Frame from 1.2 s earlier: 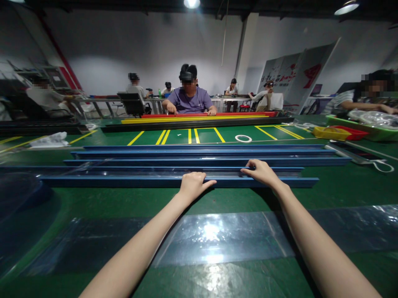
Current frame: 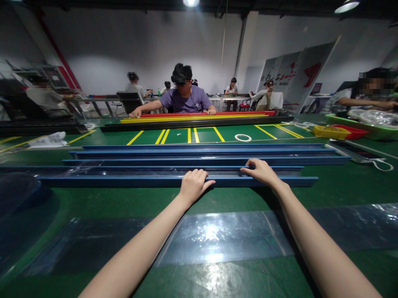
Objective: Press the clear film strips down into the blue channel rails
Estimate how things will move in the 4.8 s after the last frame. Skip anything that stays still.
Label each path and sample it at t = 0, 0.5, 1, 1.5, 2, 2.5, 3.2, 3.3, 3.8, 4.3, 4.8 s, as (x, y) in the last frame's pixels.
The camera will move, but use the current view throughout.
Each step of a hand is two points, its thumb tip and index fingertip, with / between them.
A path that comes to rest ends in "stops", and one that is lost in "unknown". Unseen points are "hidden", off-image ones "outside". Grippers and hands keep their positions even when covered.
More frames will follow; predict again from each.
long blue channel rail: (177, 177) (177, 177) (177, 177) (177, 178) (179, 177) (189, 177) (190, 177) stops
clear film strip: (168, 172) (168, 172) (167, 172) (167, 173) (170, 173) (178, 173) (179, 173) stops
left hand: (215, 182)/(207, 178) (215, 181)/(205, 180) (215, 181)/(205, 180) (210, 179)/(207, 179) (208, 177)/(205, 178) (207, 176)/(202, 179) (208, 177)/(201, 182) (208, 177)/(200, 182) (208, 177)/(201, 180) (209, 176)/(202, 179) (210, 181)/(204, 179)
right hand: (241, 169)/(246, 170) (241, 169)/(247, 171) (241, 169)/(245, 168) (225, 167)/(225, 169) (231, 167)/(232, 172) (251, 167)/(248, 169) stops

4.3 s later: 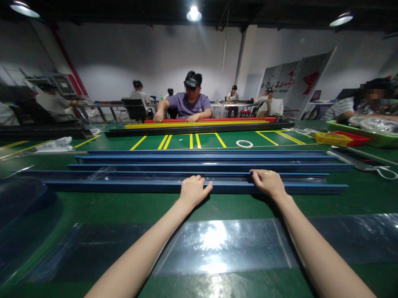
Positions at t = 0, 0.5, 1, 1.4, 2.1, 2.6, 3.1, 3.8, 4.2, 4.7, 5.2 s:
long blue channel rail: (194, 182) (195, 183) (195, 182) (196, 183) (196, 183) (197, 183) (197, 183) (205, 184) (214, 185) stops
clear film strip: (183, 178) (184, 179) (184, 178) (184, 179) (185, 179) (185, 179) (186, 179) (193, 179) (202, 179) stops
left hand: (211, 182)/(204, 185) (212, 187)/(206, 185) (213, 186)/(205, 186) (213, 186)/(204, 186) (213, 186)/(204, 186) (213, 186)/(203, 186) (213, 187)/(201, 187) (214, 188)/(207, 184) stops
right hand: (254, 173)/(249, 174) (254, 174)/(249, 173) (246, 173)/(244, 173) (226, 177)/(232, 184) (225, 187)/(233, 186) (225, 187)/(231, 184) (224, 174)/(223, 175) (234, 171)/(236, 176) (249, 170)/(251, 178) (247, 171)/(249, 176) (227, 175)/(225, 176)

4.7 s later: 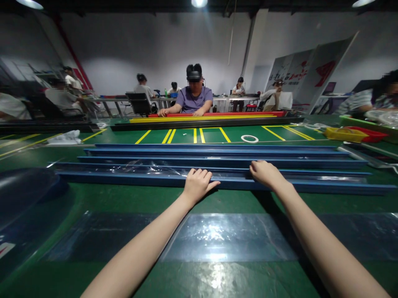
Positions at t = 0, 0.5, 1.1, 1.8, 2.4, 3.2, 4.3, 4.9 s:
right hand: (252, 166)/(254, 171) (231, 170)/(229, 171) (243, 169)/(240, 172) (238, 173)/(240, 171) (238, 173)/(241, 172) (238, 173)/(241, 171) (238, 171)/(239, 171) (230, 183)/(234, 183)

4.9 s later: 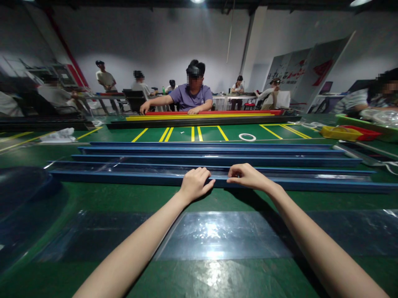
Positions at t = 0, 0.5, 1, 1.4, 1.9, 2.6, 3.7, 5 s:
long blue channel rail: (218, 178) (218, 178) (217, 178) (218, 178) (218, 178) (223, 178) (225, 177) (226, 179)
clear film strip: (207, 173) (207, 173) (208, 173) (212, 173) (213, 173) (219, 173) (222, 172) (223, 174)
right hand: (227, 181)/(230, 181) (226, 180)/(230, 181) (227, 180)/(230, 181) (226, 180)/(227, 180) (225, 169)/(225, 169) (236, 168)/(234, 172) (247, 166)/(251, 173) (239, 170)/(236, 170)

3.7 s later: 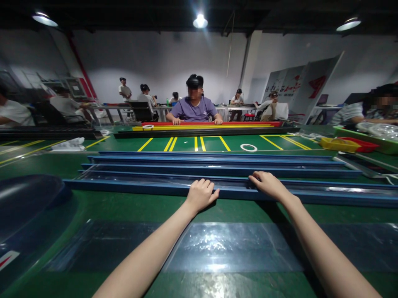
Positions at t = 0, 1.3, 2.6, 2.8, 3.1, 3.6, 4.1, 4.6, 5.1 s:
left hand: (218, 190)/(211, 191) (222, 197)/(217, 188) stops
right hand: (249, 177)/(254, 184) (243, 181)/(239, 181) (243, 182)/(245, 182) stops

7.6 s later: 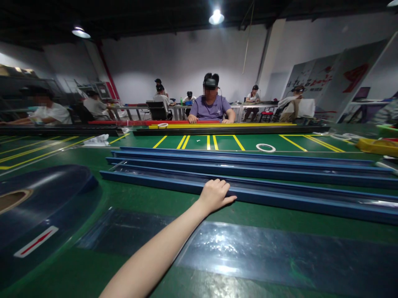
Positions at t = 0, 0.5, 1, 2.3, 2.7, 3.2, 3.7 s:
long blue channel rail: (246, 190) (246, 190) (246, 191) (237, 189) stops
clear film strip: (244, 185) (244, 185) (243, 185) (235, 184) stops
left hand: (237, 198)/(225, 192) (237, 198)/(225, 192) (236, 198)/(226, 191) (212, 192)/(202, 187) stops

